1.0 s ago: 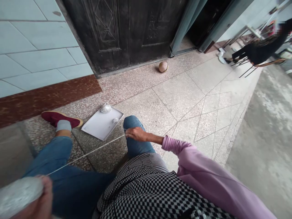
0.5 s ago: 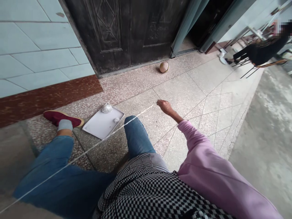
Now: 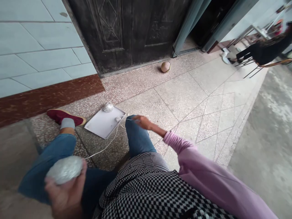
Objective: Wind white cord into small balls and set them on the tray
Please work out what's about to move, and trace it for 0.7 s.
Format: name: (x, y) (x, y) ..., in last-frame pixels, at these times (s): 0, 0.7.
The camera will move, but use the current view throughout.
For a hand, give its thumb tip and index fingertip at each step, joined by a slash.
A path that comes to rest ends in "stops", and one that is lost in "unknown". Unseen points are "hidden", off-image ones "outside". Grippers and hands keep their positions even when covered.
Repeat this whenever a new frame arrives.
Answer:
right hand: (136, 122)/(131, 122) (108, 154)/(117, 155)

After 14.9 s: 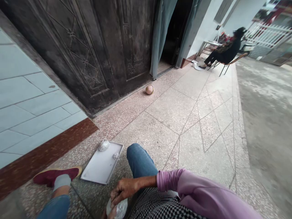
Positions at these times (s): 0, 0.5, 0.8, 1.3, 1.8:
large white cord ball: hidden hidden hidden (87, 207) (107, 201)
right hand: (105, 216)/(116, 205) (108, 202)/(118, 190) (98, 194)/(112, 190) outside/(115, 216) (95, 211)/(111, 195)

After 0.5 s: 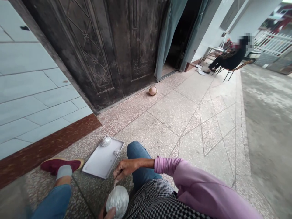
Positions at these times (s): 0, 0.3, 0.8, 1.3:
large white cord ball: hidden hidden (88, 194) (107, 191)
right hand: (107, 192)/(117, 181) (99, 184)/(111, 182) (98, 209)/(113, 206) (96, 197)/(111, 185)

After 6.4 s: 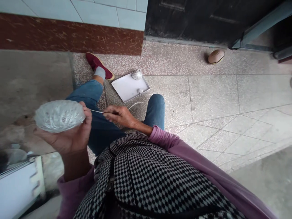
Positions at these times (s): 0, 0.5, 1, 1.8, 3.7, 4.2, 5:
large white cord ball: hidden (50, 119) (80, 131) (52, 114) (50, 118) (74, 108) (121, 117)
right hand: (94, 111)/(103, 115) (120, 111)/(127, 112) (122, 100)/(134, 105) (124, 115)/(129, 123) (147, 86)/(146, 84) (107, 127)/(117, 130) (119, 99)/(127, 110)

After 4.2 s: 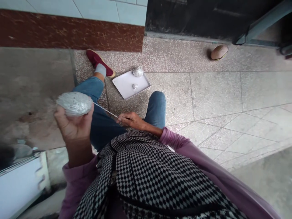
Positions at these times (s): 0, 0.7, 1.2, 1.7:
large white cord ball: (75, 103) (121, 113) (112, 105) (110, 108)
left hand: (64, 104)/(69, 102) (121, 115)/(121, 106) (120, 108)/(103, 101) (110, 108)/(105, 104)
right hand: (107, 123)/(118, 126) (119, 96)/(128, 107) (112, 126)/(124, 129) (122, 112)/(130, 116)

